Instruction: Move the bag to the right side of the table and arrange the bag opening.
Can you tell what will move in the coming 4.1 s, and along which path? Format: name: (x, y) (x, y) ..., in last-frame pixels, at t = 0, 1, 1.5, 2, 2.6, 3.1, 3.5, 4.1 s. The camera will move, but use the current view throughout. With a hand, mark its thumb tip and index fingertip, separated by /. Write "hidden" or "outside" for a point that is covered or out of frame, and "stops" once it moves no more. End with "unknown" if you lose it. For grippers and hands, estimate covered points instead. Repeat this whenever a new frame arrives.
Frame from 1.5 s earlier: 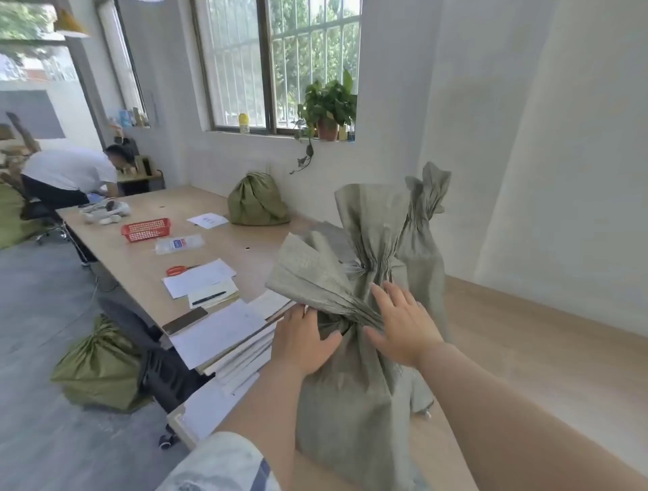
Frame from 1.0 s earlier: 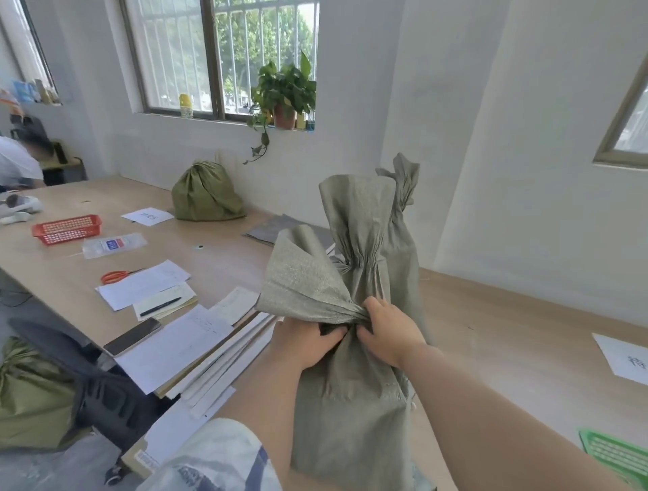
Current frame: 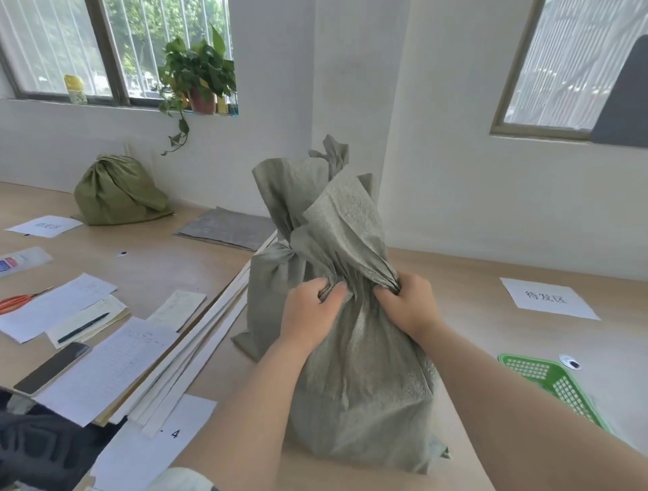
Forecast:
gray-green woven bag: (359, 349) (544, 383) (535, 383) (528, 383) (529, 373) (527, 375) (539, 378) (533, 379)
left hand: (343, 284)/(320, 306) (526, 315)/(523, 327) (556, 331)/(518, 300) (529, 328)/(500, 304) (513, 326)/(516, 310) (503, 321)/(502, 326) (526, 313)/(507, 320) (533, 317)/(520, 323)
right hand: (380, 289)/(392, 299) (539, 315)/(542, 322) (529, 298)/(516, 285) (500, 298)/(501, 285) (499, 294)/(504, 273) (502, 288)/(518, 280) (526, 300)/(523, 294) (613, 382)/(612, 376)

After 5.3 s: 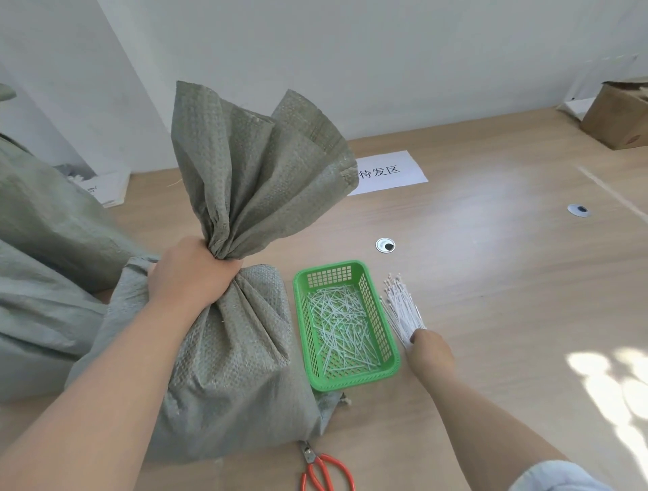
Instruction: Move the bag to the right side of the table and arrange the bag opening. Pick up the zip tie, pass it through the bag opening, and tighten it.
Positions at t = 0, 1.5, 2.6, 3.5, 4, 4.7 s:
gray-green woven bag: (231, 329) (197, 352) (179, 348) (150, 377) (148, 371) (161, 369)
white zip tie: hidden (305, 245) (143, 280) hidden hidden (127, 310)
left hand: (241, 248)/(222, 258) (172, 266)/(168, 268) (156, 271)/(168, 280) (149, 279)/(147, 288) (171, 296)/(159, 273) (168, 275)/(162, 282)
right hand: (419, 349)/(413, 349) (318, 263)/(309, 265) (164, 267)/(145, 274) (154, 296)/(140, 318) (170, 294)/(164, 315) (157, 305)/(137, 312)

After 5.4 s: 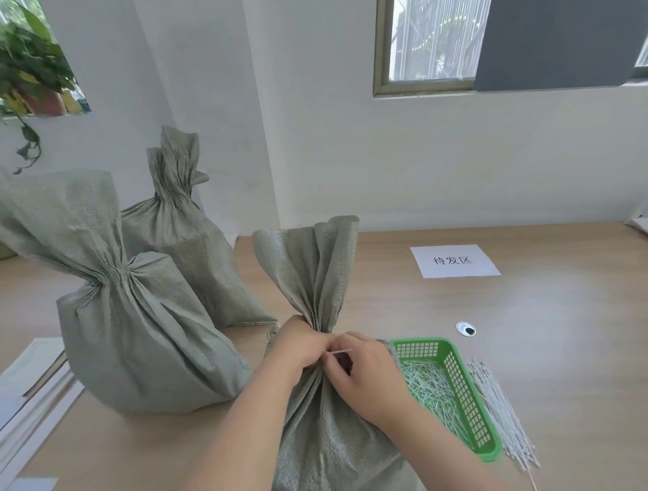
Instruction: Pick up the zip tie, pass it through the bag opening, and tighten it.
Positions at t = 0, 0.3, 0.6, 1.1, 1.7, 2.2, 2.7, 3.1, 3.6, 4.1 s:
white zip tie: (339, 351) (332, 352) (339, 341) (338, 337) (335, 333) (335, 325) (342, 327) (338, 327) (339, 330) (340, 339)
left hand: (336, 344)/(332, 338) (341, 338)/(341, 335) (343, 350)/(335, 346) (339, 336)/(335, 334) (335, 333)/(335, 329) (334, 329)/(319, 339) (343, 328)/(324, 339) (341, 334)/(324, 341) stops
right hand: (325, 354)/(325, 361) (344, 348)/(353, 369) (345, 343)/(346, 359) (353, 345)/(340, 339) (341, 334)/(334, 333) (342, 329)/(337, 321) (346, 331)/(342, 327) (345, 330)/(340, 329) (348, 332)/(341, 331) (349, 334)/(338, 335)

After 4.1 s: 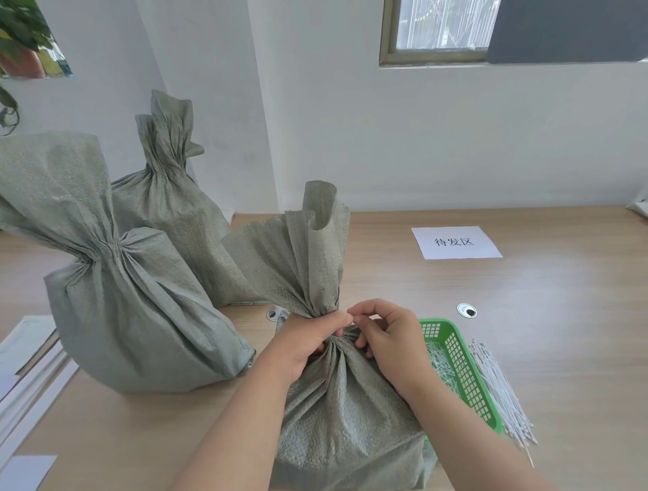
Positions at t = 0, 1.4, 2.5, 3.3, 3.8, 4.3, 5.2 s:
gray-green woven bag: (337, 385) (341, 389) (335, 381) (332, 393) (330, 385) (328, 372) (330, 373)
white zip tie: (351, 321) (362, 327) (353, 332) (348, 341) (350, 331) (351, 316) (352, 316)
left hand: (353, 317)/(339, 328) (367, 332)/(357, 334) (350, 336)/(350, 325) (349, 339)/(342, 338) (343, 334)/(336, 333) (343, 322)/(335, 318) (343, 324)/(335, 319)
right hand: (359, 316)/(349, 317) (367, 328)/(364, 334) (381, 323)/(369, 327) (363, 344)/(387, 346) (368, 327)/(377, 326) (434, 374)/(430, 371) outside

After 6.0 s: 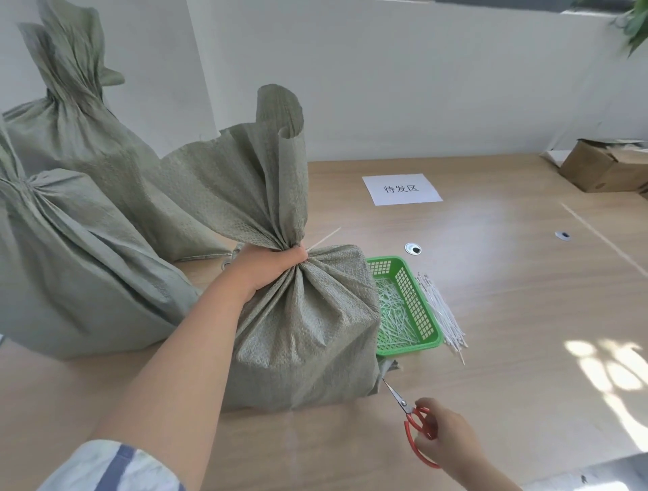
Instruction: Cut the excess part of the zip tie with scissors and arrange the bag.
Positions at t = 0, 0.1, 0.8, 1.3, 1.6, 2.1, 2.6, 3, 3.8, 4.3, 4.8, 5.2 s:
gray-green woven bag: (299, 304) (298, 304) (301, 303) (294, 298) (292, 296) (290, 297) (290, 302) (290, 305) (286, 310) (302, 302) (301, 295) (302, 291)
white zip tie: (315, 245) (314, 245) (315, 240) (312, 238) (310, 233) (309, 238) (311, 245) (313, 249) (312, 259) (310, 251) (308, 247) (311, 246)
red-handled scissors: (415, 418) (424, 417) (408, 244) (352, 257) (350, 257) (339, 256) (342, 273) (343, 291) (336, 315) (406, 288) (405, 374) (409, 406)
left hand: (308, 251)/(297, 249) (308, 250)/(297, 248) (309, 249)/(289, 250) (303, 244)/(289, 242) (299, 238)/(287, 235) (302, 241)/(291, 236) (306, 248)/(297, 239) (310, 248)/(302, 239) (312, 254)/(302, 244) (307, 249)/(292, 241) (307, 243)/(290, 239) (312, 239)/(290, 235)
right hand: (425, 442)/(414, 412) (434, 439)/(420, 407) (384, 253)/(391, 245) (332, 271)/(333, 268) (324, 248)/(329, 267) (312, 244)/(319, 263) (314, 260)/(325, 280) (317, 269)/(324, 291) (317, 292)/(327, 307) (381, 272)/(388, 287) (394, 365)/(406, 371) (406, 408)/(414, 405)

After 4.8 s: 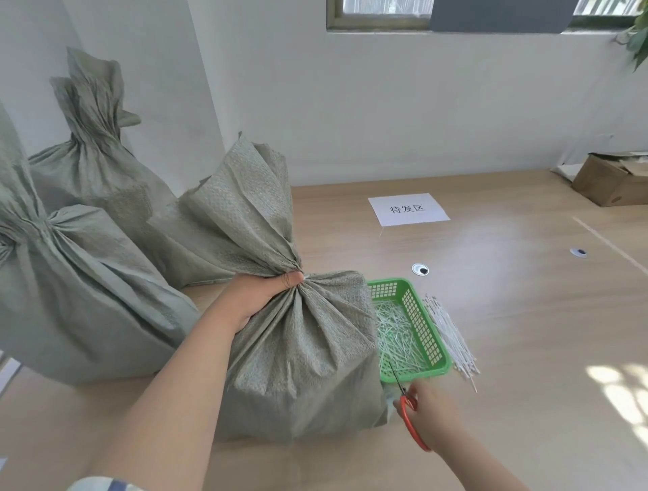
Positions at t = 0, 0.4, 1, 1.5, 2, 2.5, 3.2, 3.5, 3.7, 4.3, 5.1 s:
gray-green woven bag: (299, 324) (298, 320) (296, 320) (290, 323) (290, 323) (285, 316) (258, 274) (261, 247) (271, 213) (280, 208) (266, 193)
white zip tie: (304, 276) (306, 275) (304, 276) (291, 273) stops
red-handled scissors: (408, 405) (415, 440) (414, 441) (404, 438) (404, 438) (404, 438) (404, 438) (404, 438) hidden hidden hidden
left hand: (303, 272)/(289, 267) (306, 269)/(289, 263) (305, 273)/(288, 264) (270, 280)/(256, 273) (260, 441)/(240, 361) (254, 412)/(229, 349) (220, 344)/(202, 290) (226, 300)/(209, 254) (237, 258)/(218, 217) (255, 244)/(239, 213) (243, 230)/(222, 198)
right hand: (398, 394)/(410, 401) (413, 441)/(422, 438) (415, 435)/(417, 428) (346, 370)/(360, 313) (338, 371)/(352, 313) (328, 360)/(339, 310) (304, 300)/(317, 264) (301, 265)/(316, 238) (311, 228)/(323, 204) (316, 222)/(324, 200) (300, 206)/(309, 185)

